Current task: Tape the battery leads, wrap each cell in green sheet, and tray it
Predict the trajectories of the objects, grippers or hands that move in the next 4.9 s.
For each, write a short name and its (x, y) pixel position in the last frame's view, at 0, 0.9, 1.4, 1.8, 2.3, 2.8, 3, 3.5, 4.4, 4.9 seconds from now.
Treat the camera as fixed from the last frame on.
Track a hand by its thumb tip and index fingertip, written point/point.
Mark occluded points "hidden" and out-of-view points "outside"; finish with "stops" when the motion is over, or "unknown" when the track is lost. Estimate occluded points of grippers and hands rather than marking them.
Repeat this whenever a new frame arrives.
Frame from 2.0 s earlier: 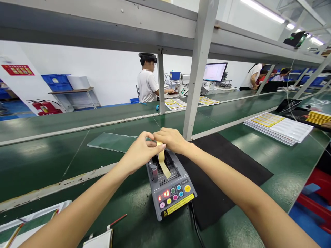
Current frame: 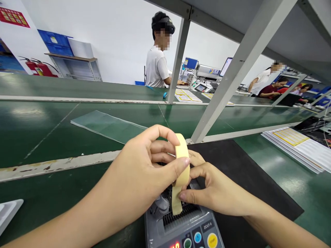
roll of pale yellow masking tape: (180, 157) (177, 155) (182, 160) (183, 161) (183, 162) (184, 160) (184, 163) (177, 162) (168, 158) (169, 158)
left hand: (190, 162)/(180, 149) (196, 159)/(180, 147) (203, 160)/(184, 151) (203, 163)/(187, 153) (207, 164)/(189, 154) (206, 174)/(195, 166) (211, 184)/(200, 176) (205, 171)/(195, 159) (192, 171)/(185, 156) (168, 143)/(156, 125)
right hand: (177, 198)/(176, 193) (207, 220)/(202, 172) outside/(202, 178) outside/(204, 181) outside/(207, 183) outside/(206, 184) outside/(206, 184) outside/(204, 185) outside/(204, 185) outside/(204, 186)

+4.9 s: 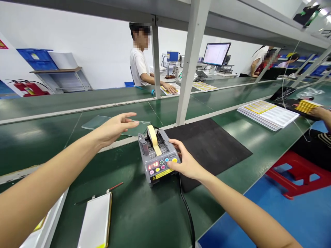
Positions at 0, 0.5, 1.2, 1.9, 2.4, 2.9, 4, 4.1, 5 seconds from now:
left hand: (142, 120)/(139, 114) (137, 215)/(136, 187) (177, 179)/(183, 180) (143, 165)/(134, 149) (151, 161)/(141, 143) (153, 161)/(150, 143) (168, 164)/(168, 152) (166, 166)/(166, 155) (175, 181)/(181, 180)
right hand: (167, 164)/(170, 142) (169, 166)/(171, 143) (175, 163)/(175, 149) (159, 131)/(158, 120) (151, 126)/(146, 125) (146, 126)/(147, 124) (146, 128)/(145, 124) (153, 126)/(152, 120) (175, 162)/(173, 149)

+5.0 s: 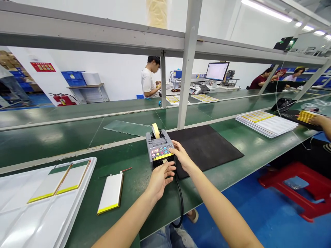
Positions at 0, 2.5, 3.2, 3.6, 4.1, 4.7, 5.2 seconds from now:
silver battery pack with yellow edges and leads: (111, 192) (111, 192) (111, 192) (118, 187) (91, 245) outside outside
short strip of masking tape: (165, 162) outside stops
short strip of masking tape: hidden (166, 165) (166, 165) (166, 165) (162, 177) (156, 168) (154, 236)
left hand: (169, 162)/(174, 162) outside (104, 226)/(106, 214) (121, 194)/(110, 179) (80, 239)/(107, 216) outside/(136, 231) outside
right hand: (170, 149)/(170, 142) outside outside (174, 167)/(173, 168) (166, 179)/(163, 179) (160, 173)/(159, 159) (152, 243)/(145, 198)

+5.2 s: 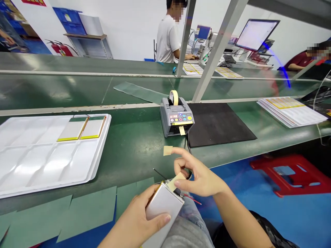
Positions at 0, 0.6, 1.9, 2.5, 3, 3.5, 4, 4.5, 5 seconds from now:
silver battery pack with yellow edges and leads: (163, 212) (167, 215) (160, 204) (168, 194) (167, 198) (167, 199) (161, 196) (162, 198) (161, 204)
short strip of masking tape: (177, 180) (177, 181) (181, 182) hidden hidden hidden (183, 179) (178, 187) (175, 193)
short strip of masking tape: (168, 150) (162, 157) (167, 173) (178, 180) (176, 188) (175, 190) (163, 180) (165, 189) (162, 199)
left hand: (171, 214)/(170, 189) (171, 218)/(174, 194) (165, 202)/(161, 182) (171, 201)/(168, 183) (170, 202)/(170, 176) (170, 203)/(172, 185) (165, 196)/(162, 177) (165, 203)/(163, 183) (160, 211)/(160, 192)
right hand: (175, 185)/(168, 152) (174, 189)/(163, 156) (181, 193)/(177, 161) (176, 183)/(174, 181) (178, 188)/(180, 183) (177, 187)/(180, 191) (185, 169)/(186, 166) (176, 187)/(178, 189) (177, 194)/(180, 197)

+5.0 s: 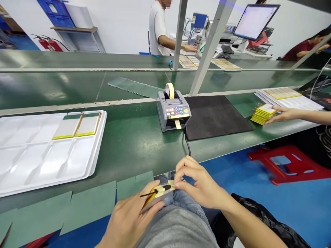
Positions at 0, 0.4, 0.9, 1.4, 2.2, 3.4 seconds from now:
silver battery pack with yellow edges and leads: (159, 196) (164, 205) (154, 226) (149, 224) (150, 224) (163, 217)
green insulating sheet: (144, 181) (144, 181) (144, 181) (144, 181) (131, 192) (183, 224)
short strip of masking tape: (172, 185) (175, 191) (166, 211) hidden hidden hidden
short strip of masking tape: (160, 191) (166, 202) (150, 218) hidden hidden hidden
left hand: (157, 202)/(157, 185) (158, 209)/(162, 194) (157, 227)/(151, 213) (149, 206)/(148, 203) (150, 204)/(149, 202) (175, 225)/(161, 176)
right hand: (174, 185)/(177, 188) (173, 195)/(173, 186) (163, 221)/(164, 211) (156, 188)/(154, 192) (152, 192)/(155, 190) (167, 203)/(172, 204)

